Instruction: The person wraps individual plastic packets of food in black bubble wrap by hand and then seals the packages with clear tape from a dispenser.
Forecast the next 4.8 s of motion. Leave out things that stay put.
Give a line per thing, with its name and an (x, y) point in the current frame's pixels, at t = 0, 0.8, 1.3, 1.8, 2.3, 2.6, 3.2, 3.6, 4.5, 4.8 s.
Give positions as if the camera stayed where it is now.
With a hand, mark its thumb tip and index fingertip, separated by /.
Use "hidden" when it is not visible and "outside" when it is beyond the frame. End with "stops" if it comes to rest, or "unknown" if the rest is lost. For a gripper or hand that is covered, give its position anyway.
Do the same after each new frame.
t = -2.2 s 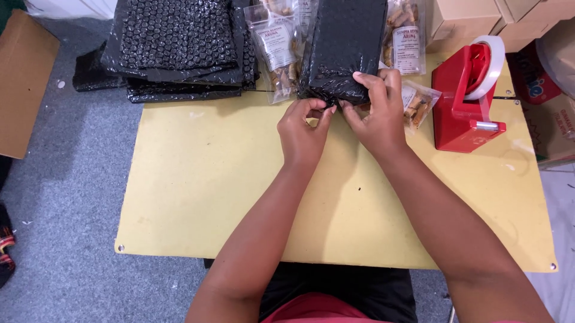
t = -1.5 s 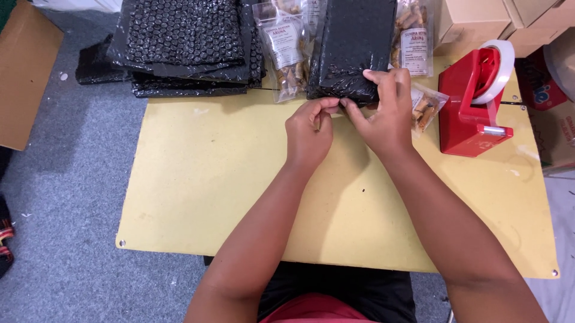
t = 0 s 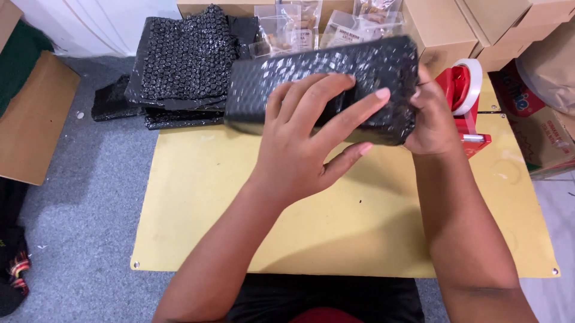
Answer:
box wrapped in black bubble wrap: (323, 92) (298, 144) (374, 94) (360, 68) (350, 59) (349, 59) (346, 56) (344, 56) (340, 57) (339, 58)
left hand: (370, 141)/(380, 97) (349, 172)/(367, 122) (375, 133)/(391, 109) (350, 93)/(344, 50) (340, 77)/(330, 35) (345, 76)/(336, 34) (351, 76)/(333, 32) (352, 79)/(331, 40) (346, 81)/(327, 49) (342, 86)/(322, 47)
right hand: (405, 94)/(387, 58) (363, 125)/(345, 104) (428, 86)/(415, 50) (375, 74)/(373, 37) (375, 64)/(389, 14) (374, 64)/(385, 18) (372, 68)/(390, 21) (371, 69)/(389, 25) (382, 70)/(388, 57) (369, 74)/(385, 62)

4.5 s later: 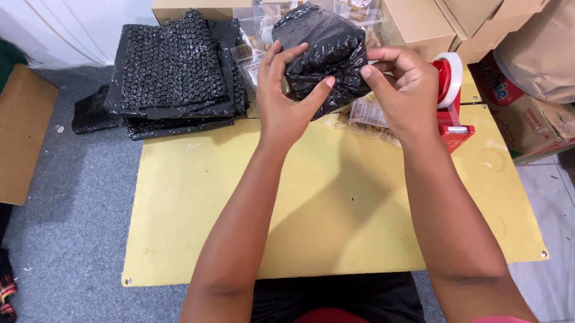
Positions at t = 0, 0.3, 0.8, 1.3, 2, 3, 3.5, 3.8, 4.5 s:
strip of clear tape: hidden hidden hidden hidden hidden hidden (458, 114) (460, 119) (457, 151)
left hand: (329, 81)/(308, 49) (325, 86)/(302, 47) (332, 86)/(308, 51) (330, 79)/(307, 56) (336, 75)/(348, 13) (334, 85)/(311, 56) (344, 89)/(320, 65) (348, 95)/(326, 72) (347, 97)/(325, 73)
right hand: (364, 68)/(369, 54) (351, 72)/(367, 59) (345, 78)/(367, 69) (376, 71)/(370, 56) (349, 80)/(366, 47) (464, 113)/(460, 114) (461, 118)/(458, 114) (466, 119)/(462, 118) (461, 157)/(453, 162)

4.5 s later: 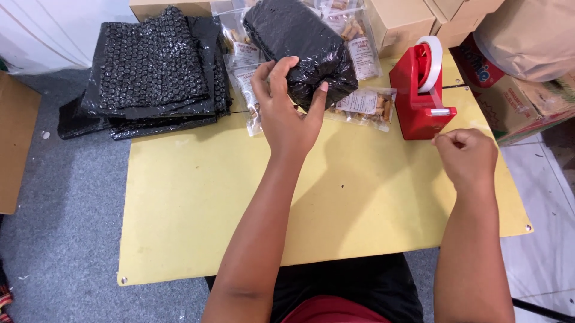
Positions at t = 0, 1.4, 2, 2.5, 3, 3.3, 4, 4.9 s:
box wrapped in black bubble wrap: (301, 49) (299, 56) (297, 58) (293, 55) (293, 57) (293, 58) (294, 60) (294, 100)
strip of clear tape: (438, 134) (325, 93) (324, 96) (325, 97) (325, 100) (323, 100) hidden hidden
left hand: (323, 85)/(298, 63) (321, 101)/(302, 77) (313, 103)/(304, 80) (317, 96)/(295, 74) (318, 96)/(293, 76) (317, 98)/(294, 78) (322, 103)/(294, 80) (226, 118)/(218, 84)
right hand: (441, 140)/(435, 145) (326, 91)/(322, 103) (325, 94)/(324, 111) (330, 101)/(328, 103) (329, 103)/(329, 109) (327, 101)/(326, 108) (324, 100)/(365, 67) (388, 83)/(392, 55)

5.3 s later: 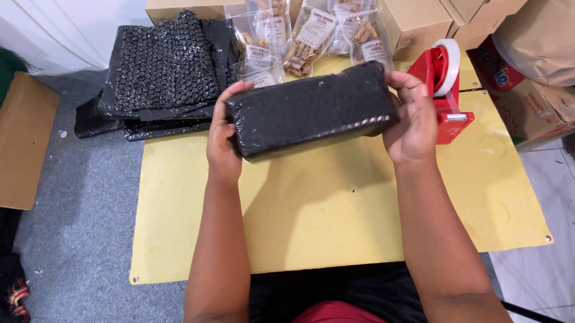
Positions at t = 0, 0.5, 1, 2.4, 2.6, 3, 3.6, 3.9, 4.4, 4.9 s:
box wrapped in black bubble wrap: (311, 111) (320, 140) (318, 140) (320, 127) (319, 128) (317, 126) (316, 121) (325, 125) (322, 120) (315, 124)
left hand: (237, 132)/(242, 82) (256, 116)/(255, 91) (284, 145)/(282, 116) (252, 123)/(250, 134) (248, 120)/(232, 104) (305, 147)/(295, 107) (266, 139)/(235, 93) (239, 122)/(241, 103) (244, 132)/(241, 107) (274, 139)/(240, 95)
right hand: (427, 88)/(396, 73) (401, 88)/(396, 72) (365, 124)/(350, 96) (409, 97)/(385, 116) (405, 100)/(401, 90) (334, 135)/(326, 106) (379, 134)/(391, 73) (409, 111)/(393, 104) (402, 107)/(391, 89) (372, 134)/(374, 86)

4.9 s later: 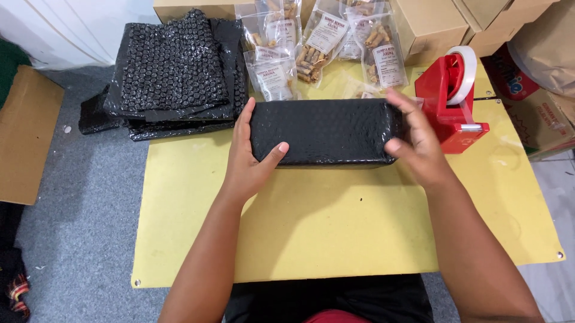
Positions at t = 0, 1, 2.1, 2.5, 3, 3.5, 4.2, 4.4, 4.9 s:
box wrapped in black bubble wrap: (326, 133) outside outside outside outside outside stops
left hand: (284, 146)/(250, 101) outside outside outside outside outside (248, 6)/outside (242, 9)/outside (218, 35)/(202, 14)
right hand: (385, 146)/(388, 96) (396, 12)/outside outside outside outside outside outside outside outside

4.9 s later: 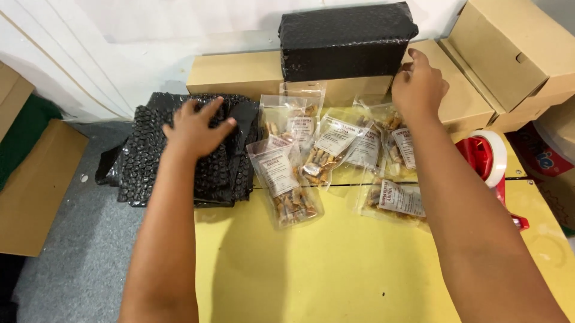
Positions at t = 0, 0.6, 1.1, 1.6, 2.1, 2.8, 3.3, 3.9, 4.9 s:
stack of black bubble wrap sheets: (189, 150) (200, 156) (197, 156) (214, 157) (218, 170) (218, 170) (218, 170) (217, 168) (222, 194)
clear food packet with label: (395, 200) (395, 200) (395, 200) (394, 203) (397, 203) (403, 230) (395, 143) (385, 138) (385, 138)
clear food packet with label: (284, 179) (284, 179) (284, 179) (284, 179) (284, 179) (324, 195) (344, 120) (339, 129) (339, 129)
left hand: (235, 119)/(220, 96) (254, 126)/(230, 104) (160, 135)/(115, 134) (194, 153)/(157, 151) (216, 154)/(174, 130) (324, 154)/(329, 155) (344, 104)/(322, 51) (281, 137)/(252, 119) (258, 174)/(244, 153)
right hand: (410, 73)/(411, 52) (393, 105)/(394, 81) (366, 187)/(366, 164) (388, 192)/(389, 170) (386, 196)/(391, 178) (382, 210)/(391, 191) (409, 115)/(440, 93) (375, 163)/(393, 137) (274, 217)/(275, 209)

